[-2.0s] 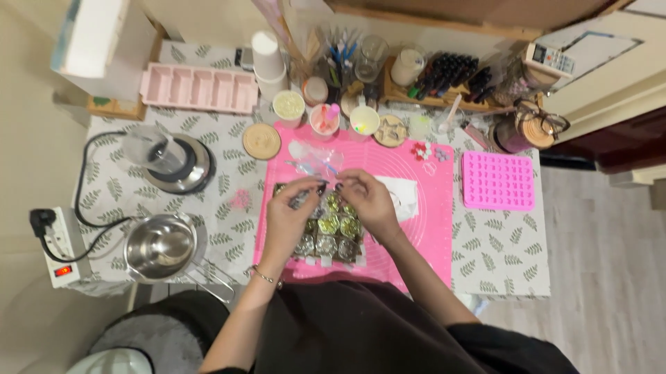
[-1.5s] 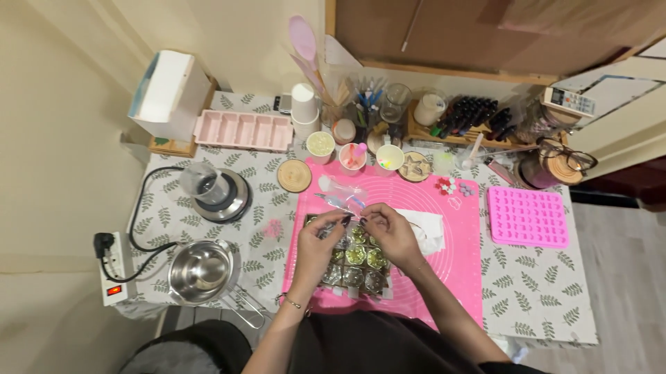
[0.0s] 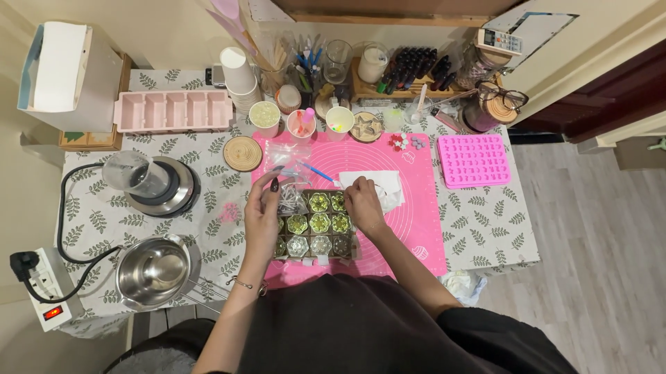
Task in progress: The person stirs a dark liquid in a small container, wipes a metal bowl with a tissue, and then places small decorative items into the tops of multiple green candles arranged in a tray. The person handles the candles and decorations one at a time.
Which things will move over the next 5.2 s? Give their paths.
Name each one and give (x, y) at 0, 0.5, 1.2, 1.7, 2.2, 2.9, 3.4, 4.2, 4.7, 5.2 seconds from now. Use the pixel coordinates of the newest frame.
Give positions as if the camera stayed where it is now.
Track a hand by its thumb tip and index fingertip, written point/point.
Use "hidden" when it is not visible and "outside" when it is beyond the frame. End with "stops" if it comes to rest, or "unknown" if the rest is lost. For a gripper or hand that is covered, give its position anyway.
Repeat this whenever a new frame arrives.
clear plastic bag of candle wicks: (288, 179) (291, 175) (292, 173) (306, 178) (318, 187) (295, 189) (282, 200) (286, 205) (279, 210) (268, 205)
left hand: (278, 189)/(279, 172) (282, 187)/(282, 169) (285, 185)/(284, 168) (313, 199)/(300, 167) (313, 210)/(313, 186) (283, 192)/(284, 187) (270, 199)/(278, 196) (270, 208)/(280, 216) (265, 211)/(273, 220) (244, 205)/(254, 200)
right hand: (347, 199)/(347, 195) (345, 201)/(344, 196) (348, 199)/(347, 196) (352, 167)/(347, 154) (350, 162)/(335, 170) (323, 182)/(299, 183) (293, 200)/(279, 187) (289, 211)/(278, 201) (285, 212)/(277, 206) (274, 199)/(268, 191)

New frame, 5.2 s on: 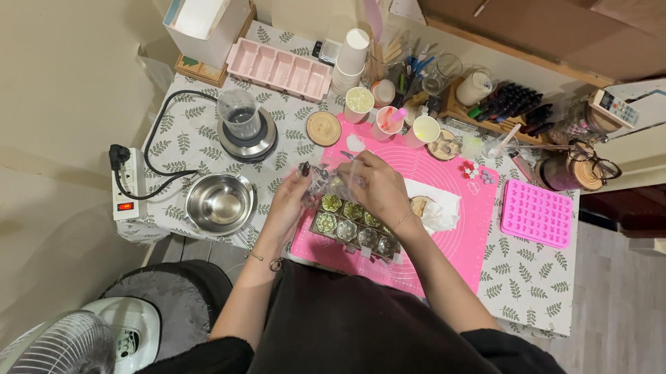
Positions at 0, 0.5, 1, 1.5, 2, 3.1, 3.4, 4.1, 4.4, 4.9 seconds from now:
clear plastic bag of candle wicks: (331, 182) (341, 177) (340, 166) (332, 169) (337, 172) (338, 174) (336, 173) (275, 167) (275, 169) (280, 173)
small white candle wick: hidden hidden hidden (386, 160) (349, 151) (347, 155) (352, 156) (342, 194) (337, 198) (332, 197)
left hand: (307, 175)/(316, 174) (315, 164)/(328, 160) (310, 164)/(320, 160) (311, 162)/(300, 141) (332, 166)/(332, 156) (323, 163)/(332, 156) (320, 161)/(327, 152) (244, 160)/(237, 141) (245, 165)/(238, 146) (250, 169)/(244, 152)
right hand: (343, 178)/(340, 169) (354, 176)/(351, 168) (378, 163)/(377, 156) (389, 162)/(388, 158) (364, 159)/(367, 152) (357, 164)/(360, 159) (356, 164)/(359, 159) (341, 197)/(343, 192) (336, 200)/(337, 196) (332, 201)/(333, 196)

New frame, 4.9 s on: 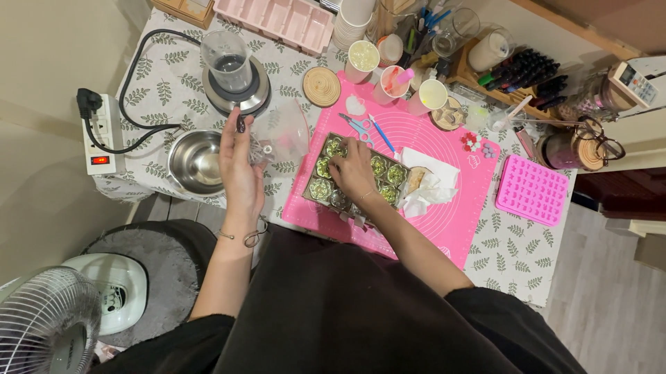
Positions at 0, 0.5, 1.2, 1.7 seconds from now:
clear plastic bag of candle wicks: (279, 136) (288, 137) (323, 141) (331, 138)
left hand: (245, 130)/(238, 110) (247, 126)/(247, 108) (288, 124)/(275, 101) (300, 128)/(281, 98)
right hand: (331, 169)/(333, 164) (345, 150)/(345, 144) (366, 139)/(359, 131) (365, 143)/(362, 136)

